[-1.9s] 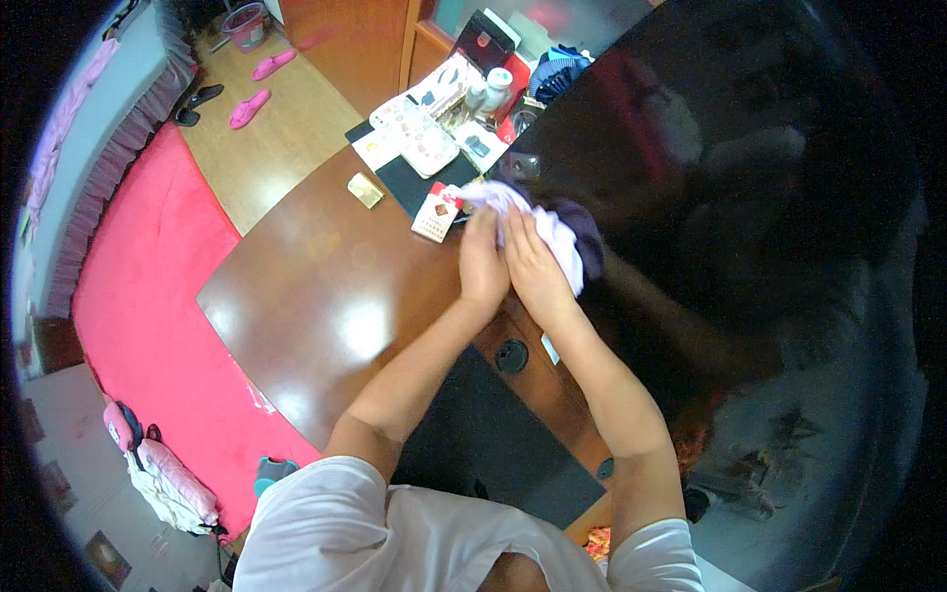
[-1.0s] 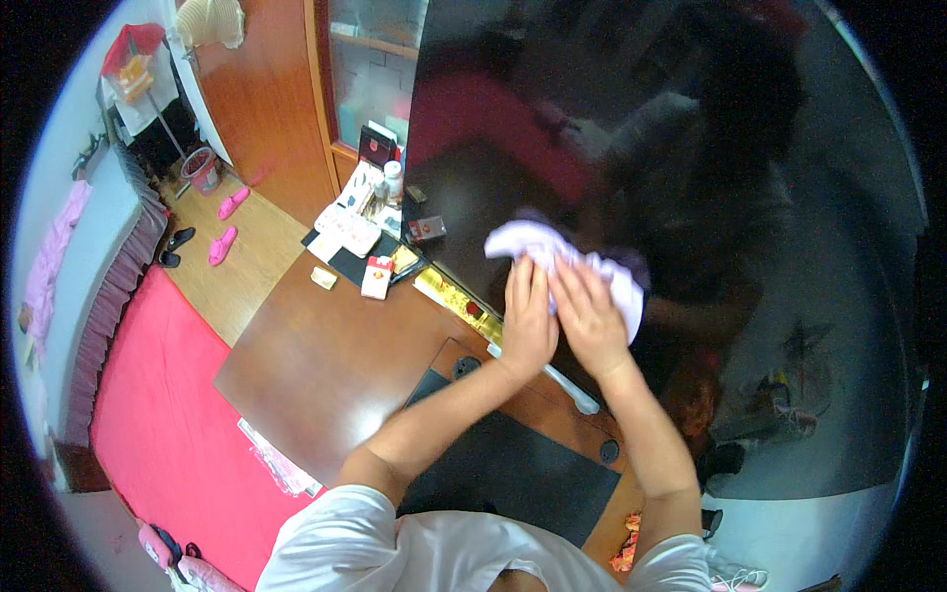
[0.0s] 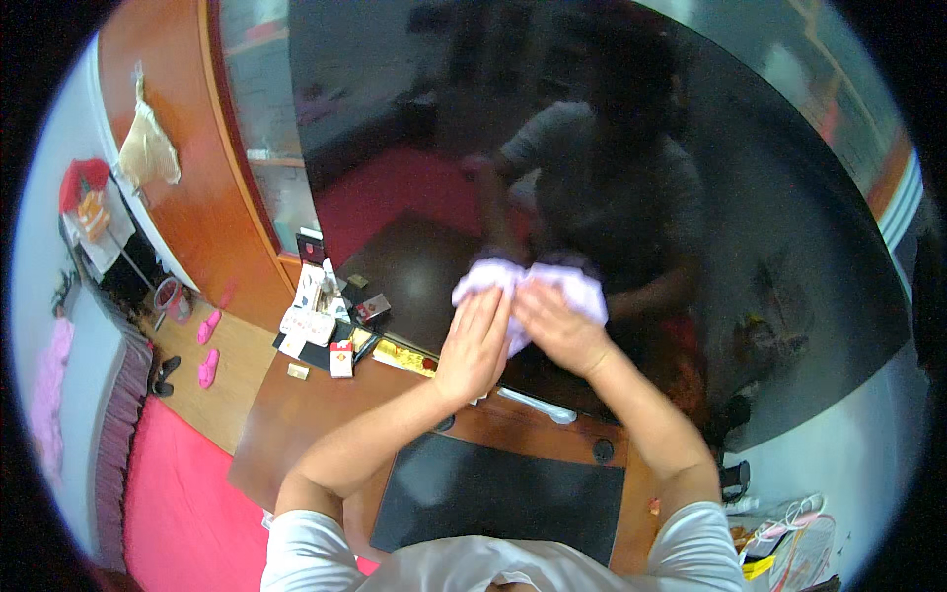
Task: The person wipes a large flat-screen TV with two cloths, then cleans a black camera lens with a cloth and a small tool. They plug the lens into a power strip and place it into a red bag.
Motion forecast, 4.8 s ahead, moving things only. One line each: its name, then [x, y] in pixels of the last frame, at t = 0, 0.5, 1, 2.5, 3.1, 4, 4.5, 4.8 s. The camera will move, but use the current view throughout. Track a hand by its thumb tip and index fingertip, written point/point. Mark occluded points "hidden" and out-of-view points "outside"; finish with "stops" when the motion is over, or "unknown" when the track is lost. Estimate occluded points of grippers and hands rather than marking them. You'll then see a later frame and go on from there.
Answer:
light purple cloth: [533, 290] [698, 201] [752, 243] [854, 384] [703, 428] [677, 429] [718, 376] [701, 385]
left hand: [504, 339]/[504, 294] [650, 240]/[686, 195] [700, 267]/[747, 232] [839, 394]/[855, 392] [690, 443]/[708, 442] [664, 449]/[684, 441] [690, 402]/[715, 380] unknown
right hand: [534, 329]/[516, 304] [686, 249]/[679, 212] [743, 285]/[745, 252] [831, 393]/[849, 389] [679, 426]/[696, 431] [644, 427]/[664, 429] [699, 389]/[719, 375] unknown

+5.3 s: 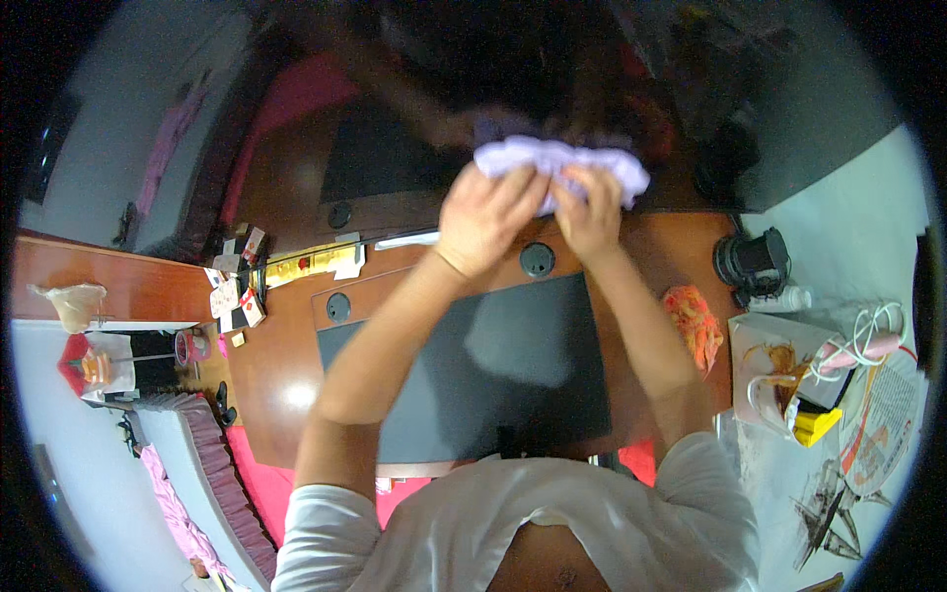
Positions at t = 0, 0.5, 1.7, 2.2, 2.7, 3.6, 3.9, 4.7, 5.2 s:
light purple cloth: [559, 166] [541, 92] [485, 294] [549, 276] [550, 273] [388, 275] [512, 298] [541, 313] [470, 325]
white plastic packet: [408, 241] [408, 241] [408, 241] [428, 249] [429, 286] [402, 380] [415, 344] [418, 248] [417, 246]
left hand: [523, 211]/[545, 176] [522, 159]/[535, 109] [436, 306]/[438, 282] [431, 278]/[431, 247] [443, 329]/[426, 283] [404, 421]/[403, 375] [414, 381]/[419, 336] [394, 267]/[400, 248] [381, 377]/[387, 357]
right hand: [556, 192]/[548, 181] [566, 130]/[545, 114] [519, 315]/[496, 294] [566, 294]/[564, 261] [567, 292]/[565, 259] [408, 277]/[386, 261] [536, 321]/[525, 292] [559, 333]/[555, 302] [489, 339]/[482, 306]

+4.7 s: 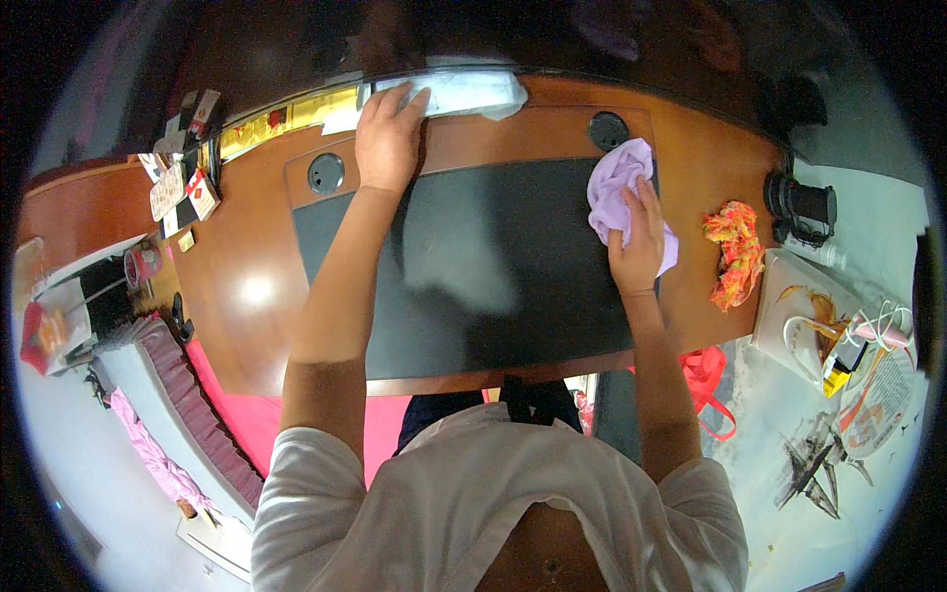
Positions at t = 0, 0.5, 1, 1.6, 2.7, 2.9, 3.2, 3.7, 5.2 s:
light purple cloth: [624, 198] [537, 200] [436, 214] [328, 258] [642, 224] [642, 224] [642, 224] [642, 224] [637, 167]
left hand: [413, 118]/[426, 92] [389, 268]/[400, 240] [336, 291]/[336, 264] [331, 299]/[307, 277] [579, 221]/[578, 216] [550, 318]/[555, 306] outside outside [550, 212]/[561, 180]
right hand: [622, 224]/[627, 188] [539, 220]/[538, 177] [469, 237]/[444, 198] [363, 270]/[334, 248] [494, 338]/[477, 302] [686, 301]/[673, 260] [787, 415]/[792, 384] [772, 430]/[785, 394] [603, 194]/[596, 165]

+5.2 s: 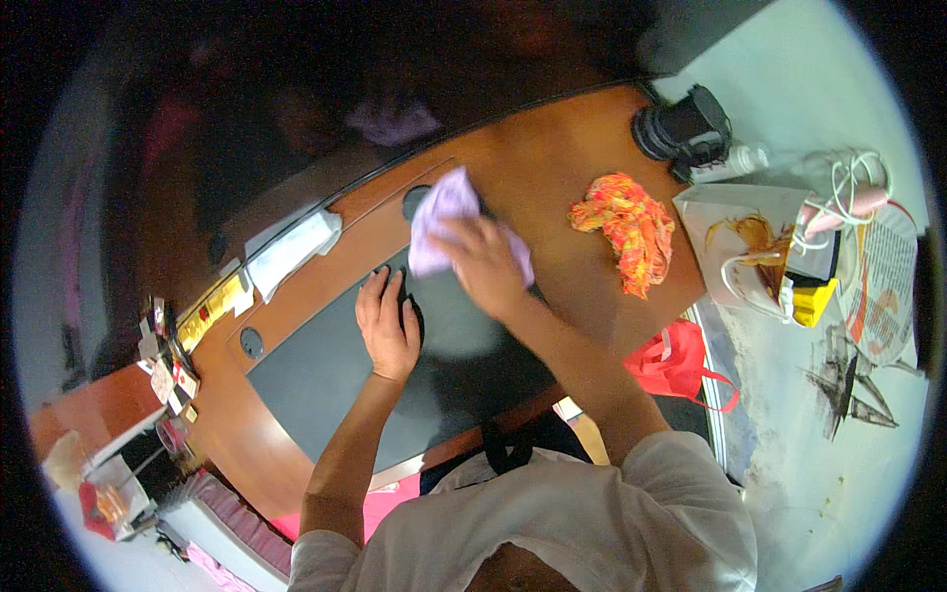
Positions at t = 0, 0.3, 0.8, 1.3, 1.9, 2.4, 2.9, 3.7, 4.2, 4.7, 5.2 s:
light purple cloth: [456, 225] [577, 341] [666, 269] [603, 129] [587, 166] [584, 134] [662, 285] [665, 282] [670, 273] [660, 151] [661, 288]
orange patterned cloth: [627, 228] [627, 228] [567, 269] [504, 281] [506, 281] [507, 282] [556, 276] [669, 157] [550, 261] [424, 316] [434, 312]
large black flashlight: [678, 124] [678, 124] [678, 124] [678, 124] [678, 124] [678, 124] [678, 124] [682, 111] [541, 204] [389, 275] [398, 278]
black charger with cord: hidden [686, 171] [686, 171] [686, 171] [686, 171] [686, 171] [686, 171] [675, 182] [668, 189] [543, 189] [536, 193]
left hand: [409, 304]/[401, 275] [610, 251]/[617, 204] [555, 296]/[565, 273] [497, 317]/[500, 293] [498, 316]/[503, 291] [500, 318]/[504, 291] [538, 297]/[547, 272] [676, 147]/[664, 101] [533, 244]/[533, 206] [392, 316]/[377, 260] [404, 307]/[388, 271]
right hand: [454, 260]/[433, 238] [579, 368]/[578, 336] [646, 281]/[658, 249] [573, 132]/[585, 104] [558, 187]/[570, 153] [551, 117]/[560, 104] [632, 310]/[641, 279] [636, 311]/[649, 288] [633, 294]/[654, 260] [635, 141]/[661, 128] [635, 311]/[657, 278]

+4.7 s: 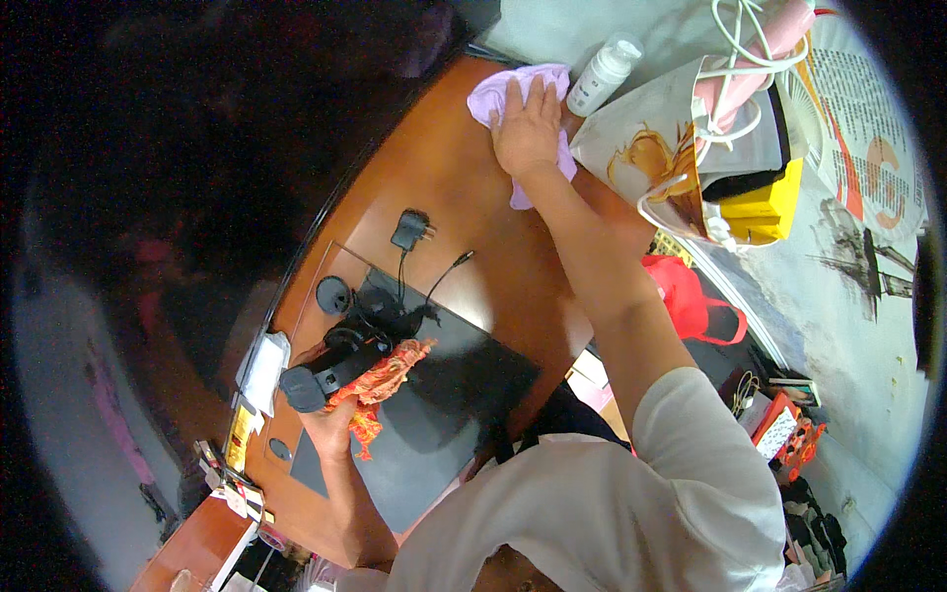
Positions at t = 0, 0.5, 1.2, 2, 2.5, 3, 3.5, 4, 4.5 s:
light purple cloth: [518, 110] [589, 252] [460, 327] [351, 335] [330, 421] [469, 460] [376, 475] [379, 487] [351, 471]
orange patterned cloth: [379, 385] [383, 380] [359, 470] stops
large black flashlight: [329, 370] [337, 369] [344, 344] [356, 352] [365, 408] [351, 424] [344, 420] [337, 425] [424, 464]
left hand: [351, 397]/[319, 359] [358, 386]/[332, 363] [398, 455]/[334, 422] [384, 363]/[339, 355] [315, 407]/[343, 365] [293, 429]/[328, 390] [301, 426]/[329, 387] [312, 435]/[338, 397] [332, 447]/[351, 399]
right hand: [498, 111]/[517, 80] [585, 282]/[587, 242] [470, 328]/[451, 299] [317, 334]/[309, 303] [335, 417]/[295, 398] [465, 454]/[439, 441] [417, 474]/[367, 493] [411, 480]/[367, 487] [384, 467]/[330, 486]

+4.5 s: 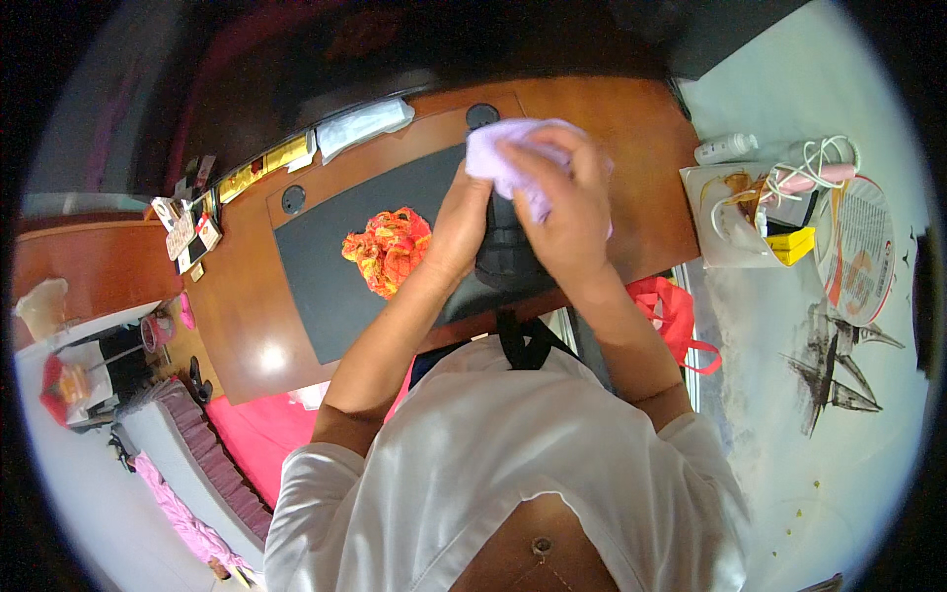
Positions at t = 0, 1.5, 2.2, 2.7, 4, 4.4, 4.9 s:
light purple cloth: [518, 160] [640, 208] [557, 164] [596, 206] [568, 185] [565, 167] [567, 204]
large black flashlight: [512, 237] [510, 238] [492, 215] [481, 191] [501, 201] [488, 201] [454, 205]
left hand: [475, 156]/[496, 155] [517, 260]/[519, 204] [508, 229]/[519, 181] [464, 156]/[484, 140] [464, 171]/[494, 166] [450, 158]/[497, 168] [412, 174]/[472, 172]
right hand: [522, 190]/[508, 146] [641, 205]/[651, 184] [557, 163]/[557, 125] [606, 188]/[602, 179] [560, 179]/[568, 158] [568, 170]/[579, 125] [547, 219]/[546, 184]

